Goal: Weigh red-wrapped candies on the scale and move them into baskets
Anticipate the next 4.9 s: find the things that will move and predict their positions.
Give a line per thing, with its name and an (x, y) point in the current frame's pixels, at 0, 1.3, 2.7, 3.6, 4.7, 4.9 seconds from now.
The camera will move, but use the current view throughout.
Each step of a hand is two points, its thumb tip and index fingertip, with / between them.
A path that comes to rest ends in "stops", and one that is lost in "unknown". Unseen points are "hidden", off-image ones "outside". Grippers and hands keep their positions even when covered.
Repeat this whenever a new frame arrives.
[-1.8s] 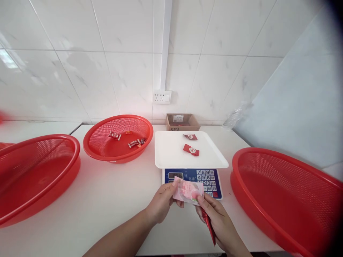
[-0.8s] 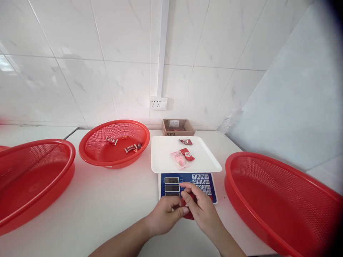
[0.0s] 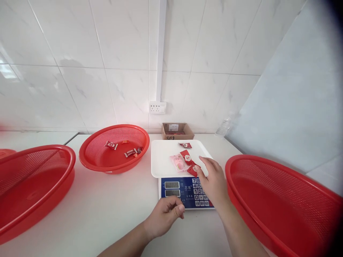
red candy with round white label: (194, 170) (205, 170) (205, 170) (205, 170) (193, 163) (195, 161)
dark red candy packet: (185, 145) hidden (182, 154) (179, 149) (186, 150) (191, 151)
right hand: (198, 167)/(198, 159) (194, 226)/(190, 232) stops

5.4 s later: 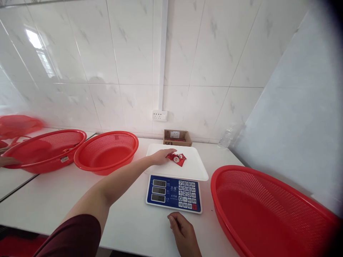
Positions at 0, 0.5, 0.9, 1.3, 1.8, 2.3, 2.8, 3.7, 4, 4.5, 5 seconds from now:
red candy with round white label: (176, 159) (177, 160) (177, 160) (177, 160) (175, 159) (175, 158) (162, 166) (151, 183) (161, 178) (156, 187) (160, 184)
red candy with small round label: hidden (169, 189) (174, 205) (167, 191) (147, 176) (151, 179) (149, 175) (147, 175) (147, 174) (151, 175) (155, 180)
left hand: (168, 159)/(177, 152) (170, 179)/(175, 171) (178, 198)/(178, 186) (169, 185)/(172, 194) (148, 170)/(151, 174) (152, 175)/(154, 164) (150, 173)/(157, 173) (147, 173)/(151, 186) (147, 175)/(154, 187) (155, 182)/(159, 187) (157, 184)/(161, 194)
right hand: (169, 215)/(168, 223) (174, 215)/(169, 218) (179, 199)/(178, 212) (172, 184)/(174, 198) (176, 163)/(177, 159) (178, 161)/(178, 162) (167, 163)/(168, 163) (154, 177)/(159, 189) (164, 174)/(162, 185) (160, 182)/(161, 193) (166, 178)/(168, 191)

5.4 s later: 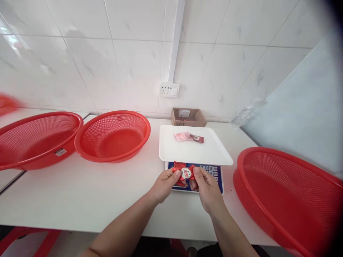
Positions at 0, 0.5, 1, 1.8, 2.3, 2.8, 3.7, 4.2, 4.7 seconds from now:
red candy with round white label: (186, 173) (187, 175) (187, 178) (188, 174) (187, 172) (186, 180) (187, 170) (199, 155) (199, 155)
red candy with small round label: (179, 169) (181, 170) (183, 170) (177, 166) (176, 166) (183, 170) (174, 164) stops
left hand: (181, 170)/(184, 181) (182, 172)/(186, 183) (185, 176)/(189, 184) (181, 170)/(187, 176) (182, 169)/(188, 175) (183, 172)/(188, 183) (180, 169)/(182, 177) (179, 168)/(183, 169) (179, 168)/(182, 170)
right hand: (195, 166)/(194, 182) (192, 171)/(194, 187) (192, 173)/(197, 188) (195, 170)/(193, 183) (195, 169)/(191, 172) (194, 173)/(191, 180) (196, 166)/(193, 175) (203, 137)/(202, 141) (198, 137)/(195, 136)

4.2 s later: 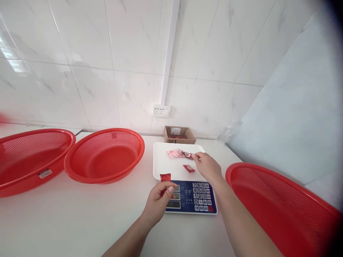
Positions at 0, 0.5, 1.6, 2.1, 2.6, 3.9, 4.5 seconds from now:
red candy with small round label: (166, 181) (166, 180) (155, 174) (168, 174) (183, 161) (176, 156) (188, 167)
dark red candy packet: (189, 155) (188, 152) (166, 172) (180, 181) (196, 169) (195, 156) (200, 162)
left hand: (173, 186)/(176, 187) (173, 187)/(176, 189) (164, 179)/(167, 180) (175, 179)/(176, 188) (190, 163)/(188, 172) (181, 154)/(175, 144) (194, 166)/(188, 162)
right hand: (194, 154)/(193, 158) (189, 155)/(187, 153) (170, 164)/(163, 167) (180, 170)/(185, 182) (199, 160)/(196, 171) (199, 153)/(195, 157) (205, 159)/(200, 158)

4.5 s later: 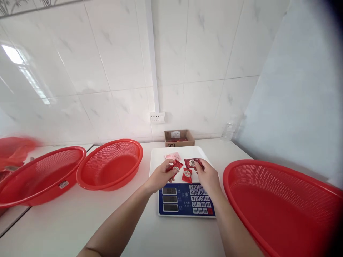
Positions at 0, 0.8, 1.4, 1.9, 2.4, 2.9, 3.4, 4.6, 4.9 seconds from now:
red candy with round white label: (187, 175) (187, 175) (187, 175) (187, 175) (187, 175) (187, 175) (187, 175) (183, 174) (175, 168)
red candy with small round label: (175, 168) (182, 165) (189, 170) (185, 168) (186, 167) (184, 167) (191, 166) (198, 162) (190, 164)
left hand: (179, 167)/(177, 164) (175, 157)/(178, 155) (185, 169)/(182, 168) (181, 164)/(180, 167) (176, 159)/(174, 165) (177, 161)/(174, 171) (171, 156)/(174, 158) (187, 176)/(185, 169) (178, 168)/(180, 163)
right hand: (196, 160)/(192, 159) (186, 156)/(184, 167) (192, 161)/(191, 174) (181, 168)/(180, 168) (184, 169)/(182, 173) (184, 167)/(184, 176) (190, 165)/(190, 174) (193, 164)/(194, 171) (186, 166)/(187, 172)

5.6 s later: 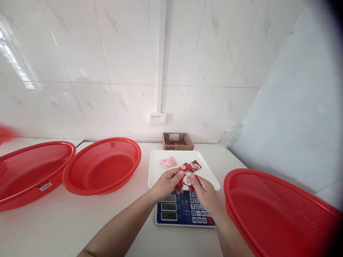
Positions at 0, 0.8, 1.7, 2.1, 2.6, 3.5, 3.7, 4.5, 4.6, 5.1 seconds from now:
red candy with round white label: (186, 181) (190, 186) (137, 243) (138, 237) (146, 225) (169, 245) (168, 246) (167, 250) (169, 249) (180, 215)
left hand: (185, 171)/(182, 180) (186, 179)/(182, 194) (150, 214)/(159, 235) (151, 209)/(158, 233) (154, 206)/(160, 225) (172, 234)/(170, 246) (172, 235)/(171, 247) (170, 234)/(170, 249) (170, 233)/(171, 248) (176, 203)/(169, 217)
right hand: (190, 174)/(191, 188) (195, 178)/(192, 192) (155, 223)/(155, 239) (156, 222)/(156, 236) (157, 214)/(157, 229) (170, 237)/(166, 249) (170, 237)/(166, 249) (171, 235)/(167, 244) (172, 235)/(168, 245) (180, 209)/(179, 221)

